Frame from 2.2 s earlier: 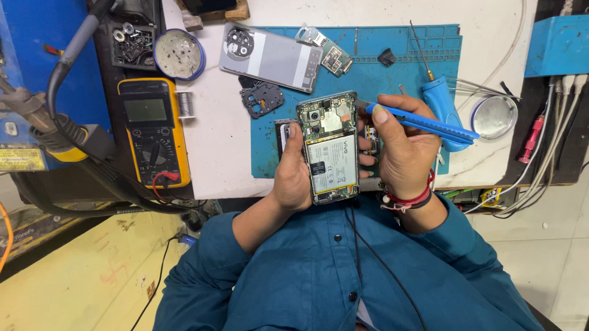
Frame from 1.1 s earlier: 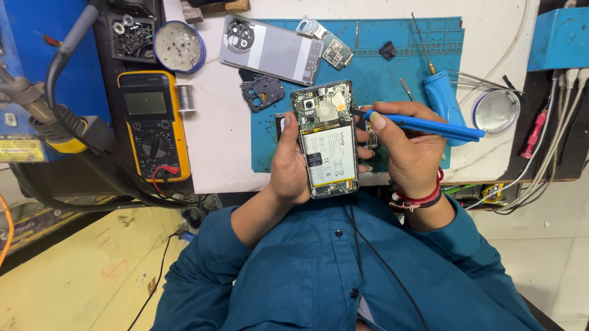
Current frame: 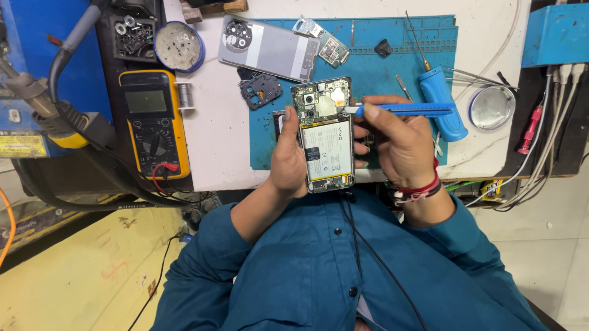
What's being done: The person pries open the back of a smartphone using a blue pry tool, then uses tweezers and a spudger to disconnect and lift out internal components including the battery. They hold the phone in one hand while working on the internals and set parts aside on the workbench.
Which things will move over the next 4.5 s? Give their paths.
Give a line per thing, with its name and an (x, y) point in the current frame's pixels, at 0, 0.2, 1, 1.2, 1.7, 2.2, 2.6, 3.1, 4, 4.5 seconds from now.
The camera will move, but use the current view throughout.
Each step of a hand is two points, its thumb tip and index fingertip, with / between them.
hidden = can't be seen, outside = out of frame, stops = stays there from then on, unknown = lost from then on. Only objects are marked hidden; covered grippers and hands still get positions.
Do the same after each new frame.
opened smartphone with exposed battery: (325, 135) (327, 135) (334, 133) (334, 131) (333, 131) (335, 137) (335, 140) (337, 142) (332, 125) (330, 125)
blue utility knife pry tool: (401, 109) (412, 101) (386, 114) (395, 122) (372, 142) (377, 129) (385, 138) (376, 146) (400, 127) (388, 143)
green phone motherboard with camera: (323, 99) (325, 99) (336, 99) (336, 96) (336, 96) (348, 102) (354, 107) (358, 112) (338, 89) (336, 90)
left hand: (286, 108)/(352, 111) (289, 106)/(353, 106) (299, 106)/(356, 107) (300, 102)/(356, 101) (302, 100)/(355, 107) (314, 99)/(362, 116) (321, 101)/(362, 122) (327, 103)/(362, 127) (300, 91)/(354, 98) (297, 91)/(352, 97)
right hand: (376, 110)/(369, 101) (410, 96)/(396, 91) (360, 107)/(371, 100) (380, 102)/(382, 91) (361, 117)/(361, 94) (388, 116)/(376, 108) (403, 118)/(377, 112) (406, 126)/(376, 122) (392, 118)/(391, 106) (376, 122)/(366, 115)

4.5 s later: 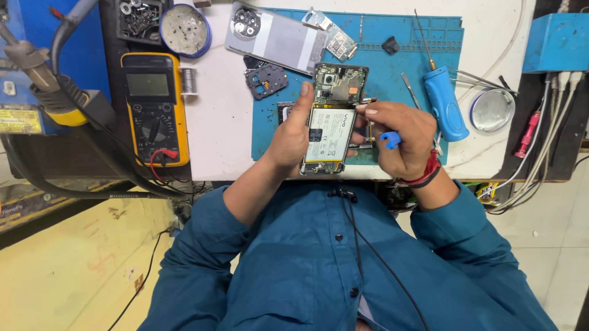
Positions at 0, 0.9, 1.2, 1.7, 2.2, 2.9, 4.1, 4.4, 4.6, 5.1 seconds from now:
opened smartphone with exposed battery: (333, 120) (338, 124) (338, 126) (335, 128) (334, 130) (337, 131) (307, 83) (300, 87) stops
blue utility knife pry tool: (391, 140) (334, 142) (332, 145) (483, 140) (416, 145) (426, 152) (411, 139) (423, 141) (417, 140) (415, 139)
green phone motherboard with camera: (341, 85) (345, 88) (346, 91) (337, 92) (335, 95) (338, 95) (341, 117) (337, 123) stops
left hand: (302, 84)/(355, 94) (299, 95)/(335, 87) (300, 94)/(347, 90) (331, 107)/(360, 111) (332, 112)/(358, 110) (339, 122)/(361, 115) (244, 70)/(320, 42) (220, 79)/(314, 47) (219, 79)/(314, 49) (221, 78)/(319, 51)
right hand: (379, 119)/(370, 111) (348, 134)/(338, 111) (348, 133)/(340, 116) (435, 116)/(422, 109) (390, 130)/(398, 101) (396, 133)/(413, 116) (388, 115)/(391, 92) (389, 130)/(392, 111) (376, 126)/(381, 109) (373, 125)/(376, 110)

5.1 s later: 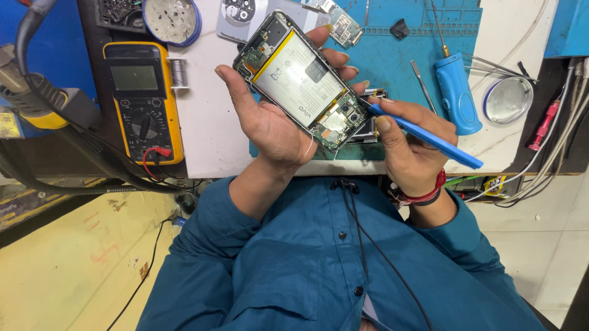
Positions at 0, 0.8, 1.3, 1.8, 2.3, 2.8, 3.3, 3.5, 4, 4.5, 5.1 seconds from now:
opened smartphone with exposed battery: (303, 82) (308, 85) (306, 81) (296, 78) (299, 83) (290, 81) (280, 80) (275, 81) (272, 86) (312, 62) (329, 91)
blue utility knife pry tool: (423, 133) (421, 103) (416, 95) (395, 103) (409, 84) (420, 90) (454, 27) (447, 19) (370, 87) (427, 18) outside
green phone motherboard with camera: (341, 120) (345, 129) (342, 122) (337, 111) (339, 114) (340, 112) (393, 50) (396, 40) (395, 28) stops
left hand: (213, 70)/(320, 38) (218, 67)/(332, 45) (215, 68)/(323, 39) (207, 81)/(306, 35) (209, 92)/(309, 40) (196, 94)/(295, 36) (188, 89)/(281, 32) (183, 91)/(273, 32) (180, 105)/(262, 44) (181, 127)/(256, 53) (323, 102)/(363, 76)
right hand: (379, 118)/(382, 101) (404, 98)/(387, 98) (413, 88)/(389, 90) (377, 118)/(370, 98) (371, 113)/(372, 104) (372, 114)/(382, 106) (422, 43)/(433, 30) (421, 24)/(431, 18) (345, 114)/(342, 110) (399, 46)/(391, 35) (381, 21)/(365, 16)

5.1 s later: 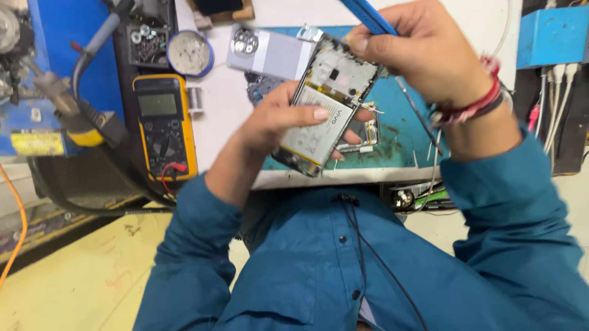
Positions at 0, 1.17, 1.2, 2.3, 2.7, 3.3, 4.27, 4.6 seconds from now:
opened smartphone with exposed battery: (325, 106) (332, 122) (332, 122) (335, 126) (336, 124) (336, 124) (311, 122) (314, 122)
blue utility knife pry tool: (369, 16) (421, 98) (421, 98) (402, 92) (422, 91) (388, 61) (397, 112) (479, 96)
tiny front camera module: hidden (334, 64) (334, 64) (337, 72) (336, 68) (336, 64) (374, 87) (385, 93)
left hand: (319, 114)/(354, 91) (335, 121)/(357, 98) (336, 120)/(358, 98) (342, 126)/(358, 107) (342, 121)/(360, 99) (344, 128)/(349, 111) (319, 121)/(331, 95) (322, 121)/(335, 94)
right hand: (364, 44)/(351, 42) (388, 88)/(388, 80) (388, 88)/(388, 80) (389, 79)/(381, 73) (424, 75)/(412, 72) (344, 67)/(367, 48) (397, 110)/(394, 102) (459, 88)/(441, 83)

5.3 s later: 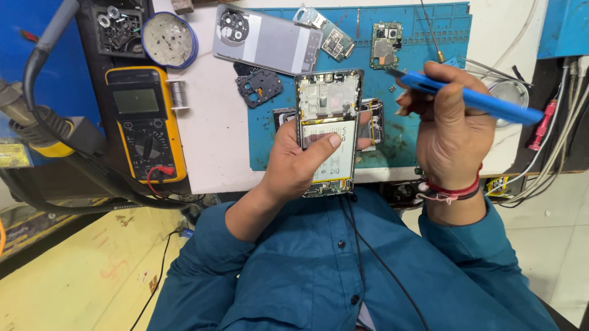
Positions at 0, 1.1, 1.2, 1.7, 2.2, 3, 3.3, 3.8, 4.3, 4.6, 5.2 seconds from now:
opened smartphone with exposed battery: (328, 133) (342, 143) (341, 143) (337, 132) (333, 118) (322, 101) (320, 101) (319, 99) (297, 105) (293, 98) (331, 130)
blue utility knife pry tool: (465, 97) (444, 85) (440, 84) (428, 68) (421, 51) (402, 33) (402, 33) (413, 27) (405, 22) (369, 24) (369, 24)
left hand: (334, 138)/(351, 106) (347, 149)/(365, 123) (347, 150)/(365, 123) (345, 134)/(361, 110) (342, 117)/(358, 94) (332, 98)/(345, 75) (330, 99)/(342, 77) (331, 99)/(343, 71) (270, 85)/(316, 71) (245, 89)/(308, 61) (343, 171)/(315, 94)
right hand: (447, 95)/(432, 71) (407, 101)/(406, 94) (404, 97)/(401, 95) (397, 74)/(393, 81) (387, 54)/(385, 63) (372, 31)/(368, 47) (373, 31)/(367, 47) (386, 23)/(378, 37) (472, 32)/(480, 17) (491, 81)/(497, 69) (484, 108)/(500, 58)

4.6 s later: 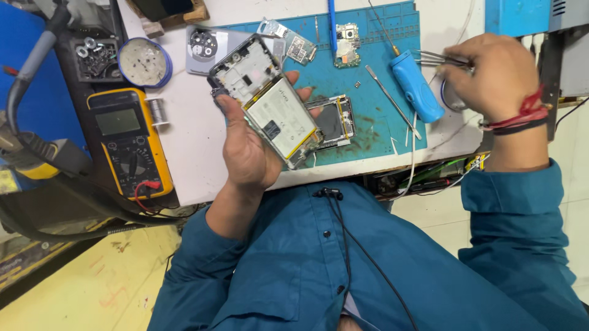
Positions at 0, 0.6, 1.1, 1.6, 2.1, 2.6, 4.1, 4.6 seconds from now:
opened smartphone with exposed battery: (267, 103) (304, 127) (309, 136) (312, 135) (313, 136) (307, 135) (312, 137) (300, 137)
metal tweezers: (448, 60) (449, 59) (374, 159) (371, 171) (372, 170) (338, 175) (335, 175) (430, 173)
left hand: (220, 100)/(277, 68) (320, 164)/(285, 96) (340, 173)/(289, 114) (348, 171)/(292, 120) (344, 176)/(292, 113) (333, 160)/(279, 109) (291, 156)/(283, 122) (342, 171)/(264, 117)
right hand: (452, 70)/(456, 58) (442, 92)/(449, 45) (370, 173)/(369, 139) (362, 175)/(362, 154) (360, 170)/(358, 154) (329, 185)/(329, 175) (322, 179)/(323, 173) (436, 191)/(408, 150)

